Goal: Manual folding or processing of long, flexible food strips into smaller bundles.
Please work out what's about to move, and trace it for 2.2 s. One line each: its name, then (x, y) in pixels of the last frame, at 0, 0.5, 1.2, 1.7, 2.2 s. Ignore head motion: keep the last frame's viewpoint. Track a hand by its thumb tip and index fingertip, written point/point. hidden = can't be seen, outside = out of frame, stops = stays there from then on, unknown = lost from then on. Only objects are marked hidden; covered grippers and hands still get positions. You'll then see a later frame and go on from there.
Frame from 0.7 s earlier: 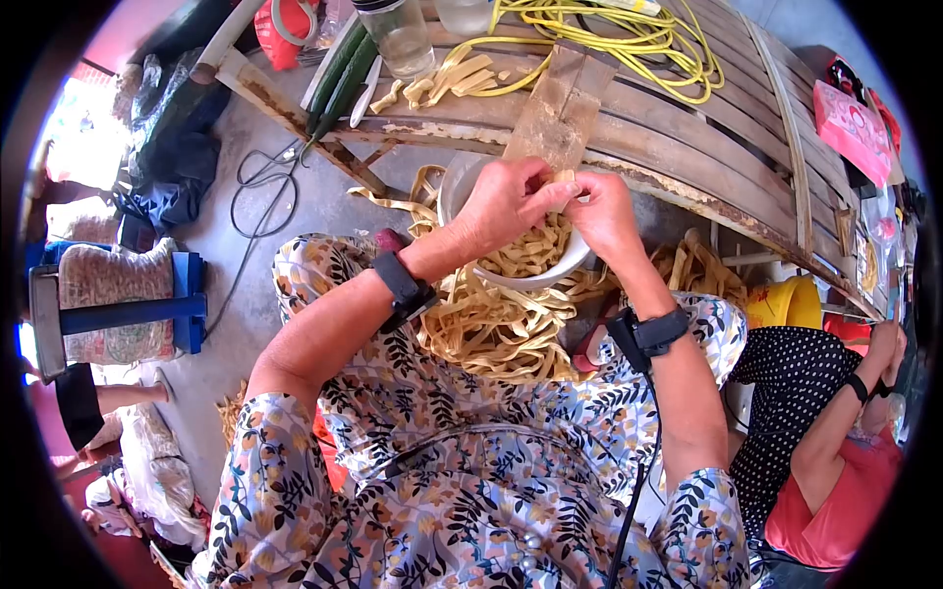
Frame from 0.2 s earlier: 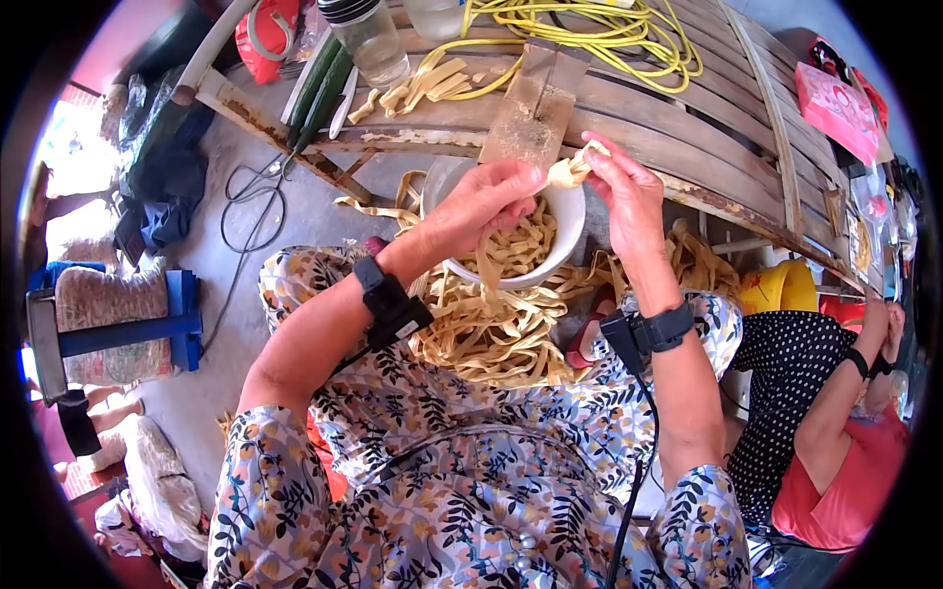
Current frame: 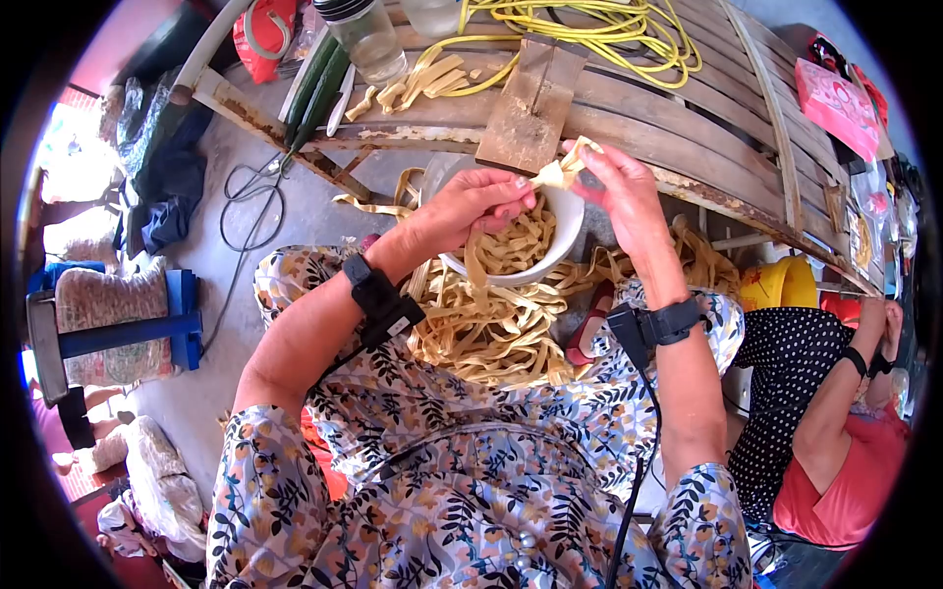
long pale yellow tofu skin strip: (542, 178) (534, 191) (528, 194) (524, 172) (527, 74)
left hand: (525, 185)/(534, 203) (512, 192)/(515, 216) (508, 195)/(510, 221) (504, 180)/(506, 201) (494, 77)/(496, 87)
right hand: (581, 154)/(571, 145) (560, 171)/(554, 175) (561, 174)/(551, 168) (571, 148)/(551, 157) (595, 78)/(579, 79)

